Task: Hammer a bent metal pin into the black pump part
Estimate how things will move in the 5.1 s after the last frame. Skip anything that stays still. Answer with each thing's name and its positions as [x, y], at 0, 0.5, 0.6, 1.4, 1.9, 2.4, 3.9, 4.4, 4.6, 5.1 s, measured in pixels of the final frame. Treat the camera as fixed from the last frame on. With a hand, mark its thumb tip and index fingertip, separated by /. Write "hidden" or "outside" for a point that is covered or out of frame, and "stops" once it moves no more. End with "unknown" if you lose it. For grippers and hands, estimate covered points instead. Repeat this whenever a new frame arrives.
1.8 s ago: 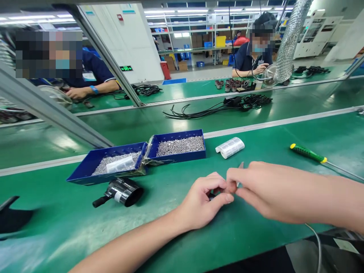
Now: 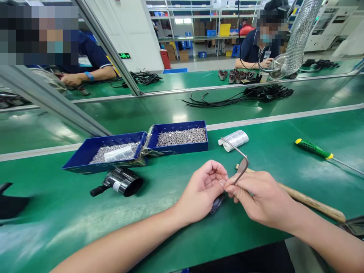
bent metal pin: [247, 161] [255, 166] [253, 165] [261, 178] [243, 156] [243, 156] [244, 172] [243, 173] [243, 180] [198, 122]
wooden-handled hammer: [283, 189] [283, 189] [283, 189] [283, 189] [282, 188] [282, 188] hidden hidden hidden [308, 206]
left hand: [232, 180]/[225, 177] [231, 179]/[225, 177] [232, 179]/[225, 178] [241, 204]/[234, 192] [236, 192]/[227, 194] [237, 191]/[226, 193] [234, 198]/[224, 197] [233, 199]/[223, 198] [233, 197]/[222, 198] [216, 165]/[212, 168]
right hand: [231, 186]/[236, 202] [233, 187]/[230, 199] [232, 187]/[231, 199] [234, 193]/[230, 200] [263, 182]/[263, 172] [263, 183]/[262, 173] unknown

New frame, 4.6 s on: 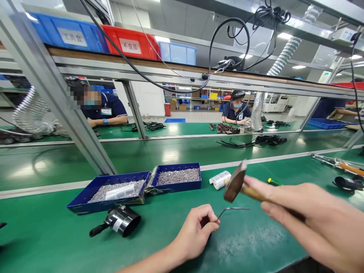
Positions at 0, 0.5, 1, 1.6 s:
bent metal pin: [226, 209] [196, 165] [218, 193] [218, 193]
wooden-handled hammer: [259, 196] [260, 218] [236, 223] [250, 214]
left hand: [219, 223]/[212, 226] [207, 196]/[204, 200] [214, 216]/[211, 229] [213, 214]/[209, 229]
right hand: [273, 199]/[248, 178] [264, 223]/[249, 202] [248, 228]/[230, 211] [254, 225]/[235, 206]

